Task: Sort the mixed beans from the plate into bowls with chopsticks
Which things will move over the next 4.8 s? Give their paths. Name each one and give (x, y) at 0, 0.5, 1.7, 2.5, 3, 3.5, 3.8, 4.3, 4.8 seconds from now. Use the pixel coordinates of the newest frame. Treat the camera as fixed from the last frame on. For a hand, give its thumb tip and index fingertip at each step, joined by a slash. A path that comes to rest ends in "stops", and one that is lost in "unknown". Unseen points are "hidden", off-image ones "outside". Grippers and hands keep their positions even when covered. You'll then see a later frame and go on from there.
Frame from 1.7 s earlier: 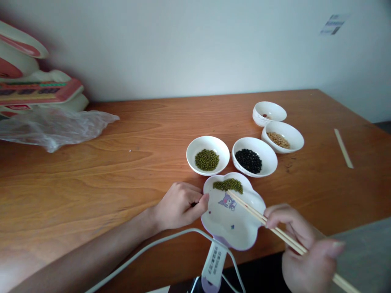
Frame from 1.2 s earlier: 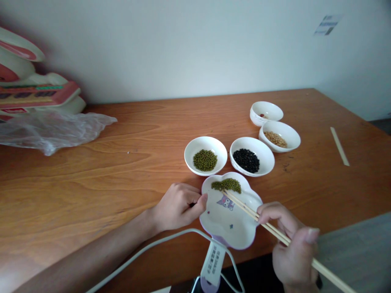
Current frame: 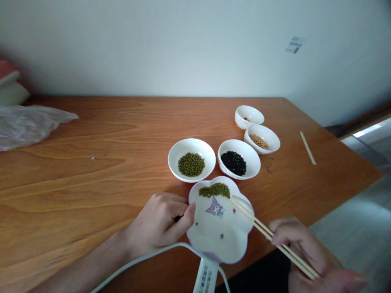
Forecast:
pair of wooden chopsticks: (288, 252) (285, 252) (287, 252) (284, 234) (267, 247) (266, 244) (272, 245) (278, 240) (260, 243)
right hand: outside/(277, 249) (331, 259)/(270, 245) (352, 274)/(269, 245) (379, 249)/(262, 225) (311, 255)/(247, 240) (294, 237)/(244, 234) (322, 249)/(250, 237) (378, 258)/(259, 233) (291, 240)/(239, 233)

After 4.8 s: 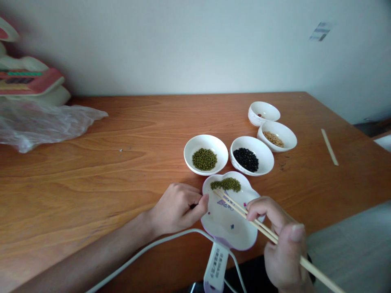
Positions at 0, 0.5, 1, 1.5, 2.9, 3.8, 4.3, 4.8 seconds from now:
pair of wooden chopsticks: (270, 234) (273, 234) (267, 233) (272, 234) (283, 231) (267, 233) (267, 234) (278, 238)
right hand: (302, 233)/(249, 225) (309, 231)/(252, 225) (302, 236)/(245, 228) (305, 232)/(249, 225) (370, 249)/(265, 222) (293, 226)/(244, 224) (292, 226)/(244, 225) (343, 257)/(259, 232)

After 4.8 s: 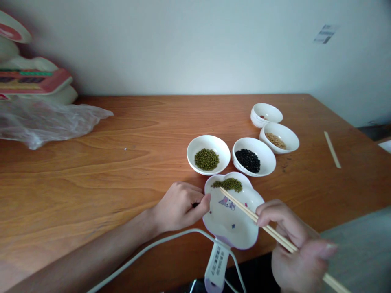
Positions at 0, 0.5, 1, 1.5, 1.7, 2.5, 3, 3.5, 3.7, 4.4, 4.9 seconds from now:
pair of wooden chopsticks: (279, 238) (278, 240) (279, 241) (280, 242) (280, 241) (286, 248) (283, 246) (280, 246) (281, 246) (274, 245) (291, 247)
right hand: (343, 257)/(260, 232) (327, 258)/(260, 230) (340, 263)/(263, 232) (327, 257)/(260, 232) (332, 260)/(262, 233) (357, 278)/(267, 239) (331, 260)/(262, 234) (324, 257)/(258, 233) (322, 258)/(258, 234) (314, 259)/(254, 234) (376, 286)/(270, 241)

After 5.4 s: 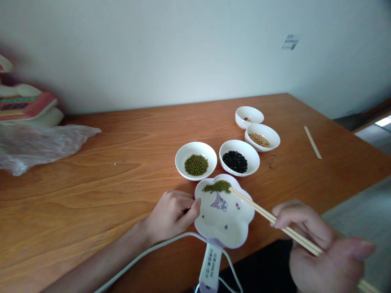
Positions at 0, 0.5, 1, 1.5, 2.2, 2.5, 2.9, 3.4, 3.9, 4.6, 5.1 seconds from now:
pair of wooden chopsticks: (294, 234) (295, 238) (282, 240) (282, 239) (289, 214) (308, 229) (306, 228) (300, 232) (290, 236) (292, 235) (278, 218)
right hand: (376, 250)/(280, 231) (310, 216)/(271, 232) (298, 228)/(257, 234) (296, 221)/(255, 231) (353, 204)/(259, 203) (323, 203)/(284, 225) (317, 206)/(281, 224) (302, 205)/(269, 223) (304, 220)/(261, 223) (329, 227)/(269, 225) (314, 205)/(249, 206)

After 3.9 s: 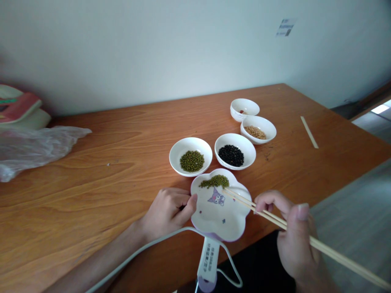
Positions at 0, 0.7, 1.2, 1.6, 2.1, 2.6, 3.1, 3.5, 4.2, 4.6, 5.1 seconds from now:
pair of wooden chopsticks: (287, 226) (289, 226) (273, 210) (266, 225) (264, 226) (275, 232) (277, 231) (276, 230) (277, 230) (272, 220) (283, 223)
right hand: (301, 210)/(258, 215) (325, 216)/(266, 217) (309, 195)/(245, 199) (283, 214)/(243, 217) (270, 203)/(240, 217) (323, 244)/(260, 227) (311, 235)/(258, 221) (305, 228)/(257, 221) (308, 228)/(257, 222) (344, 228)/(250, 210) (319, 217)/(263, 215)

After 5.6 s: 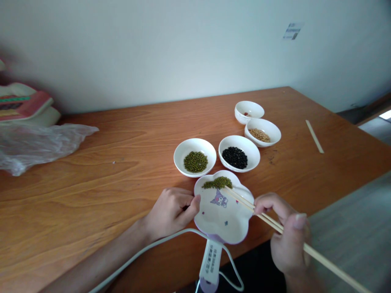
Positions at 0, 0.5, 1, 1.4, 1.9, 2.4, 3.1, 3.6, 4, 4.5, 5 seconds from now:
pair of wooden chopsticks: (281, 229) (282, 230) (285, 231) (284, 223) (286, 219) (286, 229) (282, 214) (271, 228) (270, 227) (270, 228) (265, 212)
right hand: (303, 221)/(257, 217) (306, 223)/(258, 219) (307, 219)/(259, 219) (344, 224)/(262, 215) (345, 220)/(269, 213) (320, 226)/(265, 219) (348, 215)/(256, 207) (322, 237)/(260, 226) (302, 227)/(255, 221) (313, 231)/(258, 224) (321, 215)/(245, 203)

